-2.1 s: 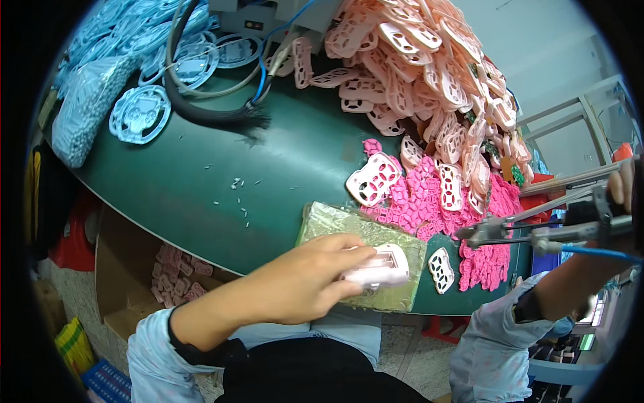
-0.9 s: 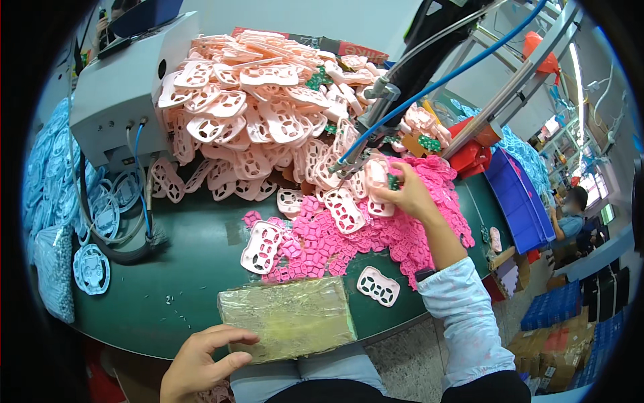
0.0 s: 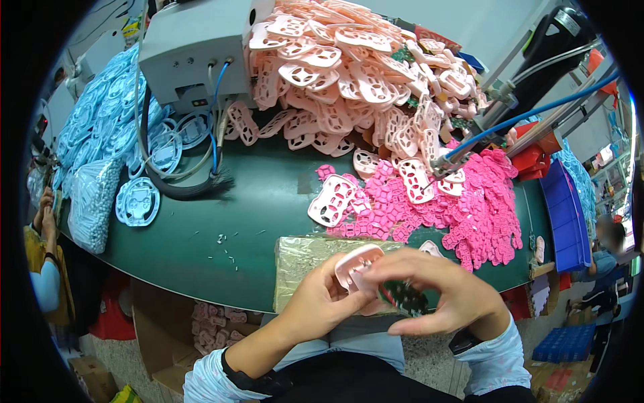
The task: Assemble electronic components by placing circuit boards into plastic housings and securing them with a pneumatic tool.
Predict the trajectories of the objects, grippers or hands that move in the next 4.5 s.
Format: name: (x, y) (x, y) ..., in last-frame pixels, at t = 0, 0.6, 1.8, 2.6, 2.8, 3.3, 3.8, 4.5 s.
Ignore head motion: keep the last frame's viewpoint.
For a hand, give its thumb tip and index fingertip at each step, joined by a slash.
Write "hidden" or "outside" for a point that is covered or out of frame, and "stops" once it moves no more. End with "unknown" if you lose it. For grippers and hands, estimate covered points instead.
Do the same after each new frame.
pale pink back housing: (358, 268) (340, 274) (357, 312) (350, 280) (352, 281) (343, 288) (336, 287) (336, 285)
green circuit board: (406, 296) (401, 238) (348, 284) (338, 316) (332, 311) (334, 334) (337, 339) (336, 333)
left hand: (372, 296)/(369, 253) (337, 283)/(319, 241) (327, 290)/(327, 278) (326, 301)/(343, 293) (324, 300)/(337, 292) (312, 322)/(323, 312) (321, 326)/(331, 315) (324, 321)/(331, 312)
right hand: (396, 328)/(373, 277) (414, 260)/(415, 237) (368, 300)/(366, 291) (370, 301)/(369, 295) (367, 298)/(369, 289) (363, 295)/(364, 281) (378, 301)/(368, 286) (373, 325)/(363, 306)

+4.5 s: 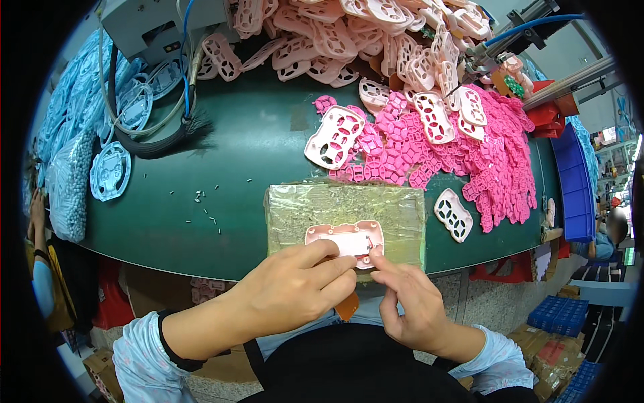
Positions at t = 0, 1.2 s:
green circuit board: (347, 305) (341, 243)
left hand: (331, 290)/(340, 279) (327, 283)/(338, 250)
right hand: (388, 292)/(379, 271) (372, 254)/(361, 232)

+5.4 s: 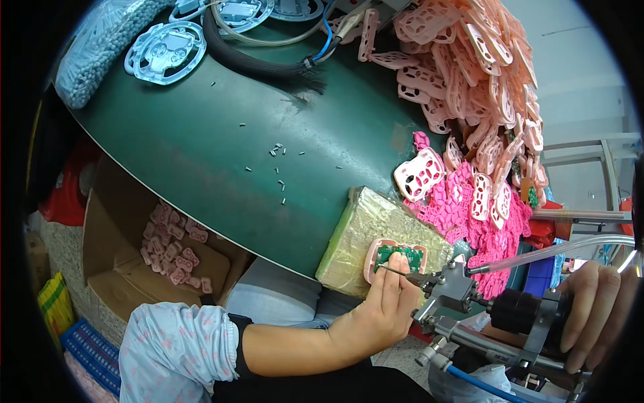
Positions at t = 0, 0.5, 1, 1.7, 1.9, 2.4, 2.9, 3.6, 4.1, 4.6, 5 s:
pneumatic screwdriver with blue hose: (519, 313) (514, 310) (577, 237) (601, 189) stops
pale pink perforated front cover: (420, 173) (420, 173) (429, 168) (406, 167) (410, 196) (433, 239) (438, 248) (429, 250) (442, 273) (431, 248) (454, 246)
hot pink button pad: hidden hidden hidden hidden hidden (453, 247) (452, 253) (439, 257) (449, 274) (437, 245) (455, 243)
left hand: (395, 299)/(396, 275) (396, 300)/(397, 281) (406, 213)/(418, 187) (409, 162)/(409, 154) (420, 197)/(420, 175) (449, 266)/(448, 210) (442, 272)/(452, 216) (416, 270)/(434, 214) (441, 284)/(433, 221) (426, 227)/(425, 248) (397, 299)/(431, 225)

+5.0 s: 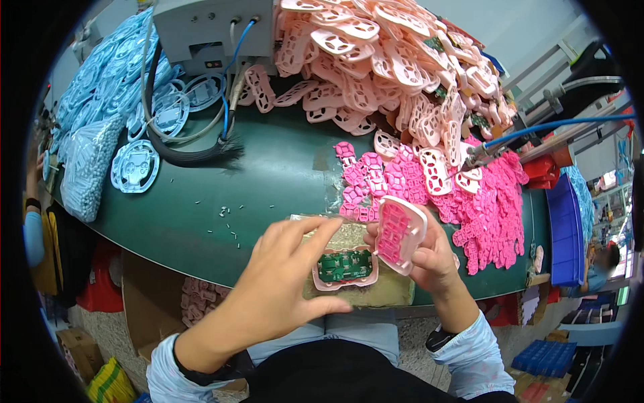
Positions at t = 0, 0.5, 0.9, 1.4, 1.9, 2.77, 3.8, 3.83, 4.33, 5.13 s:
pale pink back housing: (345, 269) (324, 269) (322, 278) (324, 276) (344, 299) (352, 277) (363, 290) (364, 290) (357, 293) (358, 269)
pale pink perforated front cover: (399, 235) (360, 265) (345, 278) (343, 276) (353, 294) (361, 276) (364, 282) (366, 282) (358, 279) (362, 273)
hot pink button pad: (394, 233) (362, 260) (348, 273) (345, 269) hidden hidden hidden hidden (359, 276) hidden
left hand: (344, 301)/(344, 228) (340, 308)/(322, 233) (349, 317)/(329, 241) (349, 310)/(328, 241) (349, 312)/(330, 243) (355, 303)/(347, 245) (362, 314)/(367, 268) (366, 314)/(368, 267) (361, 284)/(350, 251) (345, 283)/(353, 256)
right hand: (407, 256)/(391, 203) (370, 303)/(382, 233) (351, 309)/(365, 242) (347, 299)/(351, 243) (353, 246)/(346, 238) (393, 198)/(368, 233) (402, 255)/(383, 252) (409, 243)/(385, 251) (380, 222)/(373, 228) (362, 282)/(367, 256)

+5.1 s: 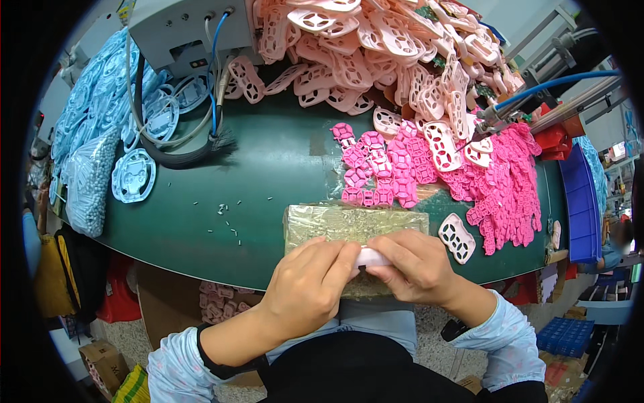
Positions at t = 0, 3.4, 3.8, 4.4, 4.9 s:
pneumatic screwdriver with blue hose: (543, 76) hidden (373, 345) (582, 134) (580, 82)
pale pink back housing: (366, 258) (382, 251) (378, 252) (374, 274) hidden
pale pink perforated front cover: (368, 263) (382, 260) (378, 263) (376, 288) hidden
left hand: (352, 274)/(357, 246) (406, 296)/(406, 260) (410, 300)/(413, 249) (353, 301)/(369, 245) (208, 353)/(213, 313)

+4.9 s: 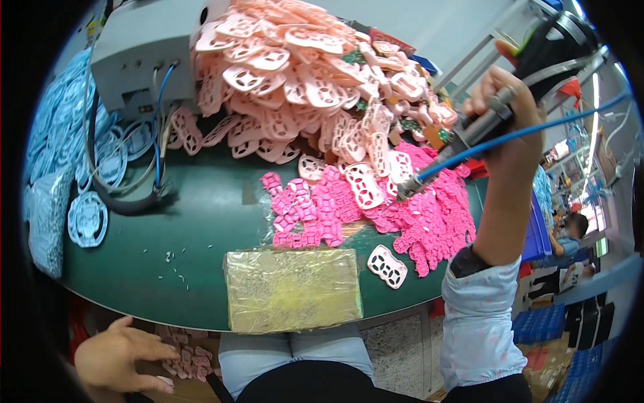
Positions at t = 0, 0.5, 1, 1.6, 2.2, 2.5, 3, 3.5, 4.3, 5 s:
pneumatic screwdriver with blue hose: (498, 106) (458, 80) stops
pale pink back housing: hidden hidden (416, 137) (432, 263) (300, 289) (293, 296) (290, 307) (290, 297) (286, 306) (287, 303)
green circuit board: hidden hidden (427, 135) (468, 228) (387, 225) (336, 260) (298, 268) (309, 324) (314, 341) (313, 338)
left hand: (175, 395)/(170, 357) (215, 363)/(215, 331) (222, 335)/(226, 311) (367, 364)/(354, 265) (285, 299)/(287, 280) (274, 299)/(270, 270) (288, 282)/(288, 274) (275, 330)/(289, 319) (288, 349)/(298, 331) (288, 347)/(297, 329)
right hand: (503, 71)/(487, 46) (514, 83)/(494, 75) (424, 140)/(428, 136) (462, 243)/(465, 216) (391, 237)/(384, 209) (345, 265)/(344, 244) (310, 301)/(303, 290) (314, 304)/(316, 297) (316, 303)/(311, 292) (333, 320)/(321, 312)

